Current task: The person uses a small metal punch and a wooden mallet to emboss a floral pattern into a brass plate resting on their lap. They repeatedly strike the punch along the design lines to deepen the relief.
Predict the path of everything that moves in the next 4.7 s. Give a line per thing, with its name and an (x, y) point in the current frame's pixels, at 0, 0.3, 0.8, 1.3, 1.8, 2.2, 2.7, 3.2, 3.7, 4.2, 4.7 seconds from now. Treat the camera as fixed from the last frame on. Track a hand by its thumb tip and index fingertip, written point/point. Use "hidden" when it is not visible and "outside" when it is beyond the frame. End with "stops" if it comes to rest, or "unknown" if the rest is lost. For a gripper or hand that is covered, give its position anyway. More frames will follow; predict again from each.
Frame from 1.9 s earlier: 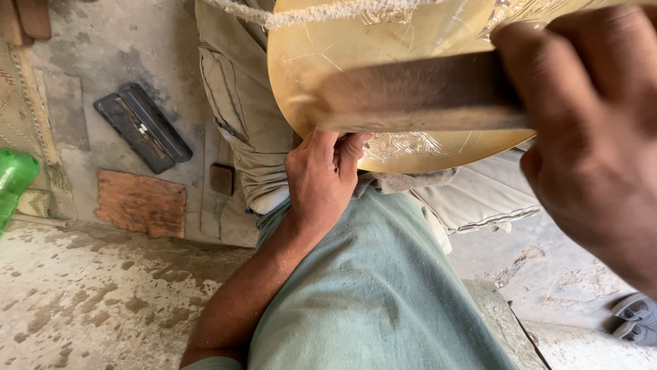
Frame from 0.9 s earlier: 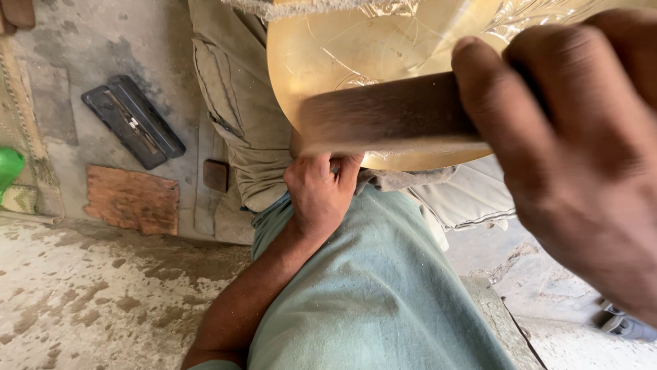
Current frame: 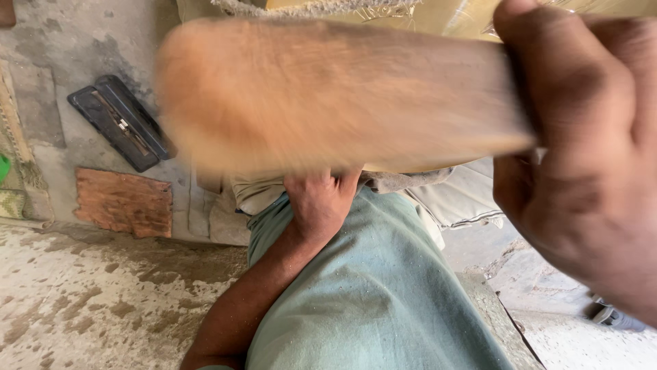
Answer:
wooden mallet: (411, 98) (416, 89) (420, 60) (483, 172) (490, 185) (462, 194) (428, 204) stops
engraved brass plate: (421, 21) (421, 21) (421, 21) (421, 21) (455, 41) (462, 99) (427, 43) (455, 58) (438, 44) (442, 40) (442, 40)
small metal punch: (338, 152) (340, 149) (346, 146) (308, 118) (256, 80) (282, 195) (246, 85) (227, 47) (172, 82) hidden hidden
frayed grey rope: (328, 7) (328, 7) (328, 7) (328, 7) (328, 7) (328, 7) (328, 7) outside (405, 68) outside outside
left hand: (365, 149)/(344, 146) (366, 149)/(346, 149) (373, 145)/(350, 147) (350, 147)/(334, 129) (309, 67)/(281, 51) (304, 144)/(284, 149) (275, 38)/(261, 40) (266, 26)/outside (176, 51)/(166, 43) (182, 39)/(151, 18) (215, 142)/(216, 108)
right hand: (507, 114)/(474, 50) (530, 114)/(491, 52) (505, 100)/(486, 34) (544, 176)/(558, 129) (478, 188)/(512, 179) (370, 170)/(522, 123) (582, 148)/(545, 170) outside (610, 3)/(644, 8) outside/(640, 7) (555, 125)/(551, 117)

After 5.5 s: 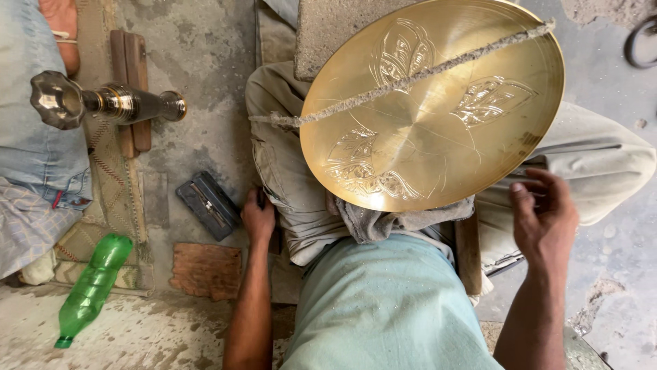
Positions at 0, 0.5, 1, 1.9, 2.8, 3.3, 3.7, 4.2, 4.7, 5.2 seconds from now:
wooden mallet: (468, 245) (471, 252) (576, 231) (484, 147) (508, 211) (513, 218) (531, 199) (489, 182) (416, 136) (439, 157)
small metal punch: (261, 197) (250, 212) (337, 189) (383, 174) (424, 176) (400, 159) (411, 167) (401, 164) (366, 174) (366, 180)
left hand: (272, 178)/(260, 174) (263, 202)/(261, 201) (359, 200)/(347, 178) (399, 182)/(382, 162) (410, 191)/(423, 169) (404, 184)/(405, 157) (402, 191)/(408, 156) (400, 185)/(400, 152) (385, 182)/(363, 170) (384, 184)/(364, 172)
right hand: (513, 178)/(527, 163) (452, 216)/(482, 196) (535, 235)/(598, 227) (516, 149)/(507, 110) (521, 236)/(529, 203) (522, 246)/(538, 206) (526, 222)/(550, 182) (516, 197)/(521, 155) (481, 168)/(453, 110) (481, 163)/(470, 118)

